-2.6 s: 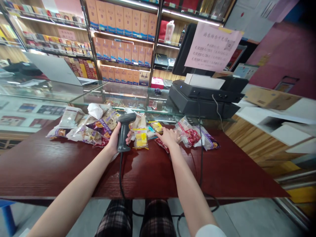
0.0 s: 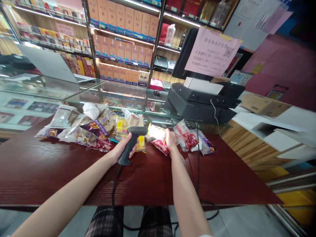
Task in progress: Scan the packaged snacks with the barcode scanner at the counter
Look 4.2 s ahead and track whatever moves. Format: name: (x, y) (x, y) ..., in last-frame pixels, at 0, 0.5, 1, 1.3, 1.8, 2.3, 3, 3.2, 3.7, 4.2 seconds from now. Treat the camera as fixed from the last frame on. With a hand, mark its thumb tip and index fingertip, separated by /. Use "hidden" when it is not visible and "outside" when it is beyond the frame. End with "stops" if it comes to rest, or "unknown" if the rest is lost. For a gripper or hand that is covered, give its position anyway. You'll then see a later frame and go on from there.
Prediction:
black handheld barcode scanner: (132, 142) (130, 139) (127, 137) (126, 136) (124, 134) (124, 134) (127, 136) (130, 140) stops
teal-edged clear snack packet: (149, 138) (149, 138) (149, 138) (149, 138) (148, 136) (155, 131) (157, 134) (158, 132) (156, 135) (156, 133)
left hand: (132, 133)/(138, 143) (130, 131)/(133, 143) (126, 128)/(133, 138) (124, 127)/(131, 138) (123, 125)/(129, 136) (123, 126)/(130, 134) (126, 128)/(131, 140) (130, 131)/(132, 146) (130, 132)/(135, 144) (129, 131)/(134, 144)
right hand: (168, 129)/(163, 137) (168, 128)/(162, 131) (161, 134)/(158, 131) (160, 139)/(159, 135) (149, 141)/(151, 135) (162, 129)/(162, 128) (167, 125)/(167, 130) (171, 125)/(171, 130) (168, 126)/(168, 131) (169, 126)/(168, 131)

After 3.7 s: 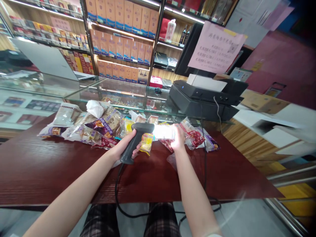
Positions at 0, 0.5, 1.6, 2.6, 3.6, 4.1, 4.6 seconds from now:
black handheld barcode scanner: (136, 138) (136, 138) (132, 134) (128, 131) (138, 139) stops
teal-edged clear snack packet: (164, 132) (163, 131) (172, 135) stops
white wafer snack packet: (153, 121) (153, 121) (153, 121) (167, 127) (170, 123) (167, 124) (164, 126)
left hand: (137, 129)/(142, 142) (136, 129)/(140, 142) (132, 125)/(136, 136) (127, 123)/(132, 134) (138, 131)/(139, 144) (139, 131)/(141, 142) (137, 130)/(140, 141)
right hand: (174, 124)/(174, 129) (174, 124)/(173, 129) (156, 139)/(156, 135) (173, 125)/(171, 124) (172, 124)/(170, 127) unknown

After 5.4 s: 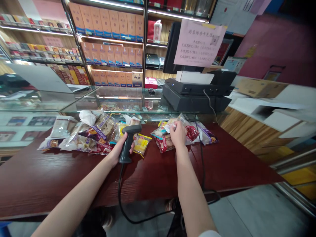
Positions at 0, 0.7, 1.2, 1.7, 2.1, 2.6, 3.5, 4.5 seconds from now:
black handheld barcode scanner: (129, 140) (123, 136) (121, 134) (121, 135) (127, 139) (128, 140) (112, 132) (113, 132)
yellow-label clear snack packet: (141, 145) (141, 145) (142, 143) (155, 125) (153, 128) (152, 130) (167, 124) (169, 129)
left hand: (128, 133)/(132, 143) (121, 129)/(128, 137) (118, 128)/(125, 136) (118, 128)/(125, 136) (125, 132)/(133, 140) (126, 132)/(134, 141) (107, 124)/(117, 129) (108, 126)/(118, 130)
right hand: (173, 127)/(173, 125) (146, 141)/(145, 137) (140, 152)/(141, 138) (159, 125)/(154, 124) (162, 123)/(156, 123) (161, 123)/(154, 123) (163, 129)/(163, 123) (134, 143)/(133, 140)

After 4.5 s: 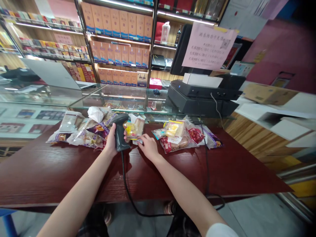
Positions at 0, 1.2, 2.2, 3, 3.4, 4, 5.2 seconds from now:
black handheld barcode scanner: (120, 130) (123, 131) (135, 141) (131, 137) (129, 135) (129, 135) (122, 131)
yellow-edged cracker packet: (131, 131) hidden (154, 132) (163, 126) (182, 127) stops
white wafer snack packet: (139, 126) (139, 126) (139, 126) (139, 126) (139, 126) (139, 126) (150, 130)
left hand: (116, 123)/(125, 128) (119, 123)/(127, 130) (135, 133)/(138, 148) (130, 130)/(137, 138) (127, 127)/(134, 135) (126, 127)/(134, 135) (118, 124)/(127, 129)

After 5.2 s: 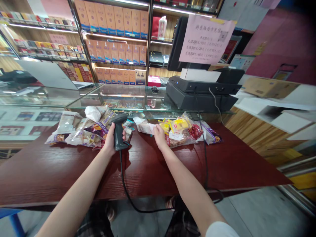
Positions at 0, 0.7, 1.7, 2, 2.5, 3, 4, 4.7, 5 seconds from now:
black handheld barcode scanner: (119, 130) (122, 131) (129, 138) (129, 138) (128, 137) (128, 136) (120, 130) (123, 133) (122, 135)
white wafer snack packet: (146, 127) (150, 124) (150, 126) (150, 124) (150, 125) (150, 125) (165, 120) (169, 134) (169, 134)
teal-edged clear snack packet: (128, 128) (128, 128) (128, 128) (128, 128) (128, 128) (128, 128) (128, 128) (128, 128) (134, 159)
left hand: (115, 122)/(124, 128) (120, 123)/(128, 131) (130, 129)/(136, 138) (130, 129)/(136, 138) (129, 128)/(135, 137) (128, 127)/(134, 135) (117, 122)/(125, 126) (120, 127)/(130, 130) (119, 129)/(129, 132)
right hand: (154, 127)/(152, 129) (163, 125)/(160, 123) (162, 125)/(159, 122) (162, 125)/(159, 121) (162, 125)/(158, 120) (163, 125)/(159, 120) (152, 130)/(153, 126) (137, 144)/(136, 138) (137, 144)/(138, 138)

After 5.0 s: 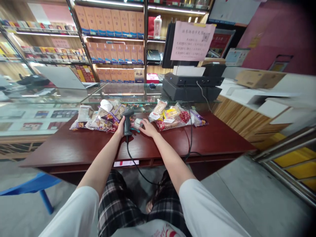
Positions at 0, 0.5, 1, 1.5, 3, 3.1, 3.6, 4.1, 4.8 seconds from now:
black handheld barcode scanner: (127, 120) (127, 123) (127, 123) (127, 123) (129, 125) (130, 125) (128, 124) (113, 118) (120, 121)
teal-edged clear snack packet: (138, 124) (139, 125) (139, 126) (146, 121) (148, 115) (155, 113) (171, 112) stops
left hand: (125, 116)/(132, 119) (125, 116)/(132, 121) (126, 117)/(132, 121) (126, 117)/(132, 122) (129, 118)/(135, 124) (129, 119)/(135, 124) (126, 117)/(134, 121) (104, 114)/(117, 115) (115, 114)/(125, 118)
right hand: (139, 128)/(139, 124) (142, 124)/(144, 123) (144, 124)/(146, 121) (145, 123)/(150, 118) (151, 119)/(155, 113) (156, 116)/(163, 110) (165, 117)/(176, 110) (160, 118)/(163, 110) (137, 129)/(136, 121)

